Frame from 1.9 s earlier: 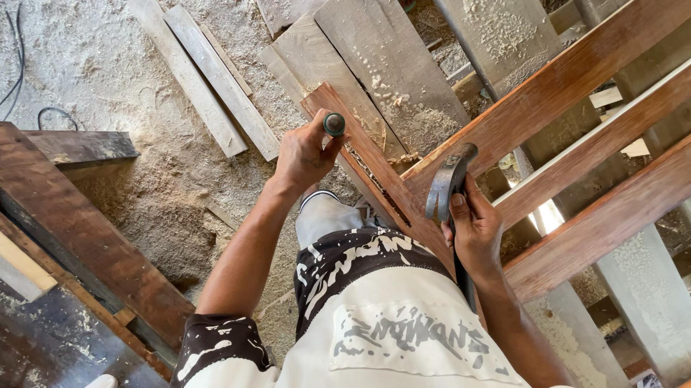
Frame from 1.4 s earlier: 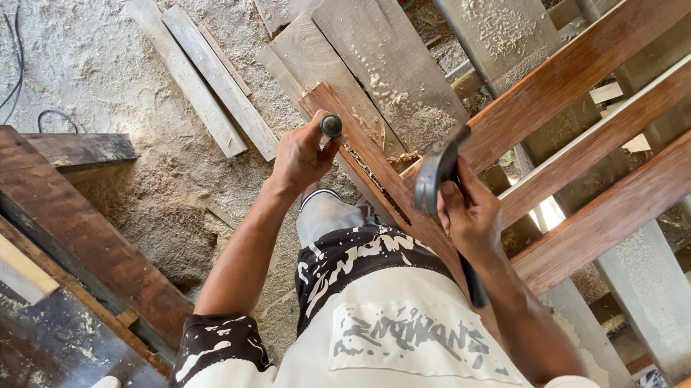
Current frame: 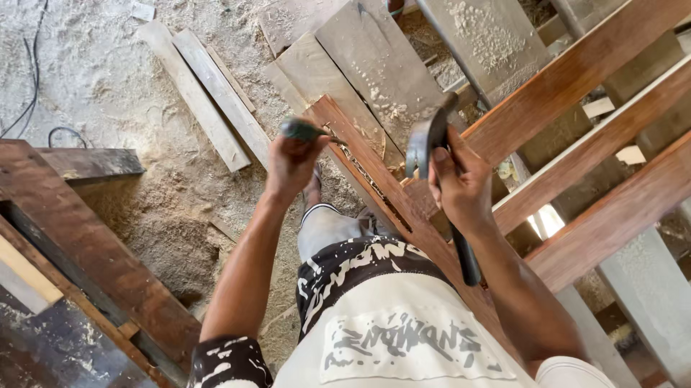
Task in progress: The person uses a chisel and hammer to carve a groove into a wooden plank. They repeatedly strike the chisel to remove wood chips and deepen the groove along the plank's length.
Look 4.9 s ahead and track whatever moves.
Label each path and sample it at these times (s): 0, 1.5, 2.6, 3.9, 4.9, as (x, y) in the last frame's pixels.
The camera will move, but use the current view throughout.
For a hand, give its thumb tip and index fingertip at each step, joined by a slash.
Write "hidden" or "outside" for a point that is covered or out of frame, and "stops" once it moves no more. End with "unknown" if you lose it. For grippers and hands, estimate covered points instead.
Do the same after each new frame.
green-handled chisel: (311, 133) (326, 128) (324, 128) hidden (356, 88)
claw hammer: (441, 167) (439, 184) (432, 181) (357, 137) (457, 179)
left hand: (328, 139)/(322, 126) (339, 136)/(326, 132) (335, 135)/(325, 131) (339, 146)/(333, 123) (366, 96)/(352, 78)
right hand: (438, 150)/(436, 120) (440, 170)/(439, 141) (432, 170)/(428, 139) (354, 159)/(354, 118) (458, 152)/(461, 120)

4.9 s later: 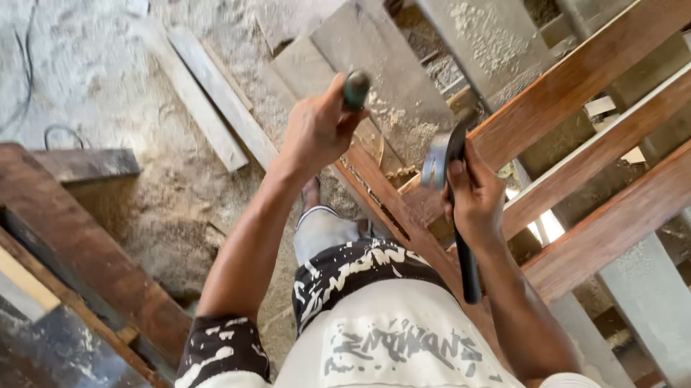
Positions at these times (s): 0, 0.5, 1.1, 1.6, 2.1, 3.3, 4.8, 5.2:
green-handled chisel: (354, 95) (313, 135) (322, 135) (323, 138) hidden (309, 121) (322, 142) (317, 131)
claw hammer: (455, 185) (457, 191) (454, 196) (449, 196) (341, 147) (432, 192) (414, 169) (334, 174)
left hand: (364, 103)/(350, 85) (325, 144)/(316, 135) (330, 144)/(320, 138) (331, 147)/(322, 139) (331, 151)/(326, 136) (319, 139)/(315, 137) (321, 148)/(320, 142) (323, 155)/(324, 144)
right hand: (455, 158)/(458, 127) (460, 175)/(457, 151) (455, 181)/(451, 157) (447, 178)/(442, 153) (326, 154)/(333, 100) (431, 183)/(429, 155) (413, 181)/(410, 142) (325, 179)/(330, 126)

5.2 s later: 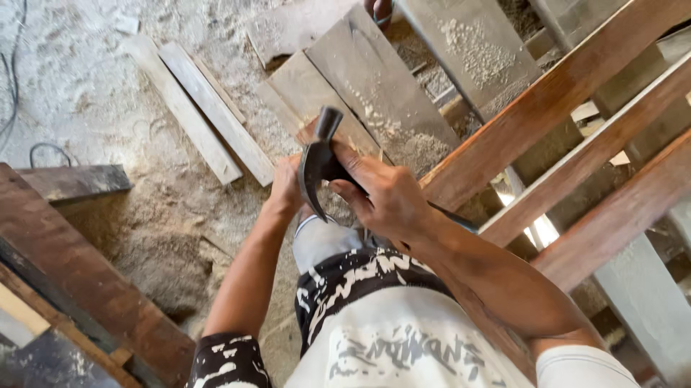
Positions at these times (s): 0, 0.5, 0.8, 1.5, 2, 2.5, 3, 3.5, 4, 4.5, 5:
green-handled chisel: (313, 128) (306, 115) (286, 111) (307, 130) (313, 128) (320, 136) (323, 137) (326, 138) (325, 112) (318, 111) (309, 127)
claw hammer: (337, 170) (377, 140) (419, 163) (418, 172) (414, 172) (409, 164) (346, 153) (396, 140) (454, 194) stops
left hand: (320, 152)/(321, 142) (314, 138)/(310, 132) (311, 126)/(306, 124) (317, 141)/(314, 138) (317, 140)/(315, 134) (318, 143)/(315, 139) (323, 154)/(323, 130) (323, 147)/(323, 125) (339, 132)/(329, 108) (333, 112)/(325, 97) (328, 134)/(317, 119)
right hand: (328, 175)/(332, 122) (375, 160)/(370, 122) (417, 173)/(401, 161) (417, 178)/(416, 193) (412, 176)/(403, 174) (407, 177)/(397, 153) (343, 175)/(348, 122) (401, 158)/(397, 116) (453, 190)/(451, 164) (461, 182)/(462, 157) (460, 183)/(454, 161)

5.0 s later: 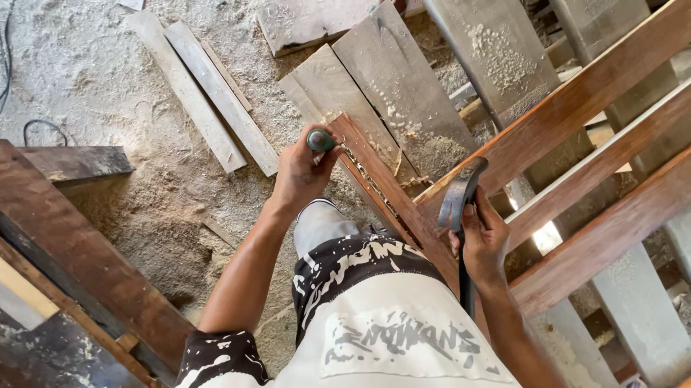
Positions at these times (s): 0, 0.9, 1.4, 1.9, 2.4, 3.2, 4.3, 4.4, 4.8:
green-handled chisel: (322, 141) (331, 141) (335, 143) (336, 144) (344, 152) (355, 165) (322, 153) (331, 177) (330, 191)
claw hammer: (462, 216) (466, 226) (462, 222) (406, 173) (371, 170) (451, 197) (440, 304) (422, 314) (402, 311)
left hand: (341, 149)/(331, 134) (346, 150)/(337, 139) (347, 153)/(339, 146) (343, 154)/(342, 144) (343, 163)/(344, 121) (363, 169)/(359, 154) (316, 163)/(309, 163) (325, 174)/(335, 149) (323, 193)/(333, 159)
right hand: (468, 205)/(462, 183) (473, 220)/(471, 194) (466, 217)/(462, 191) (409, 189)/(408, 146) (366, 182)/(381, 125) (454, 199)/(443, 175) (432, 304)/(437, 298) (418, 310)/(423, 304) (396, 310)/(411, 304)

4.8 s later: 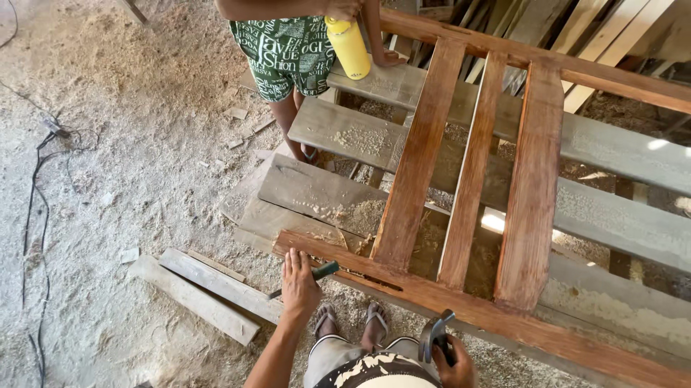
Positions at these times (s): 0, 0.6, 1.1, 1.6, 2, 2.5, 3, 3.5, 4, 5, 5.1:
green-handled chisel: (313, 276) (317, 258) (373, 275) (336, 253) (320, 224) (320, 224) (321, 223) (320, 222) (322, 222) hidden hidden
claw hammer: (441, 343) (438, 331) (446, 306) (487, 252) (457, 238) (462, 238) (453, 238) (449, 239) (444, 238) (346, 204) (335, 208)
left hand: (309, 281)/(300, 251) (317, 258)/(315, 253) (367, 282)/(367, 271) (349, 252)/(343, 253) (339, 226)/(333, 222) (338, 226)/(332, 221) (339, 224)/(333, 219) (338, 224)/(331, 218) (339, 224)/(334, 219) (344, 233)/(339, 221) (346, 230)/(339, 217)
right hand: (434, 344)/(444, 331) (430, 334)/(435, 322) (439, 313)/(443, 304) (480, 253)/(479, 247) (451, 241)/(447, 233) (458, 244)/(452, 232) (449, 244)/(445, 236) (444, 245)/(439, 236) (442, 245)/(437, 236) (349, 215)/(335, 186) (344, 219)/(329, 194)

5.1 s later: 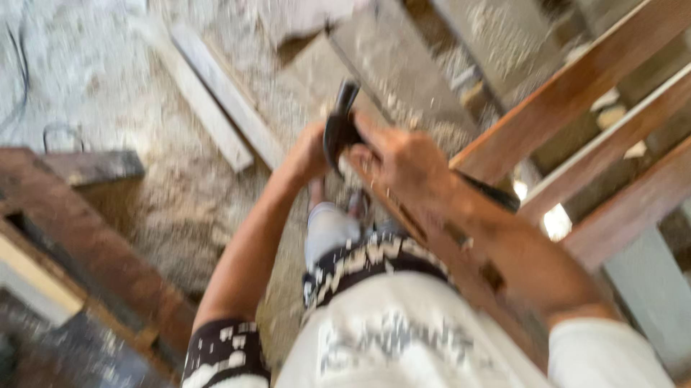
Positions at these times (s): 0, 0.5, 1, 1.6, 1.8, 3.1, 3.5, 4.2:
green-handled chisel: hidden hidden (350, 122) (387, 107) (303, 125) (302, 159) (326, 233) (261, 217)
claw hammer: (350, 134) (373, 134) (467, 242) (459, 240) (463, 236) (465, 276) (388, 311) (341, 345)
left hand: (354, 148)/(355, 128) (351, 142)/(358, 111) (376, 119)/(357, 128) (412, 111)/(401, 119) (340, 119)/(336, 132) (303, 179)/(302, 164) (323, 240)/(333, 231) (262, 229)/(250, 221)
right hand: (353, 153)/(353, 111) (373, 150)/(386, 113) (461, 246)/(472, 231) (454, 248)/(462, 237) (456, 249)/(460, 246) (464, 270)/(460, 266) (385, 309)/(386, 304) (341, 344)/(337, 342)

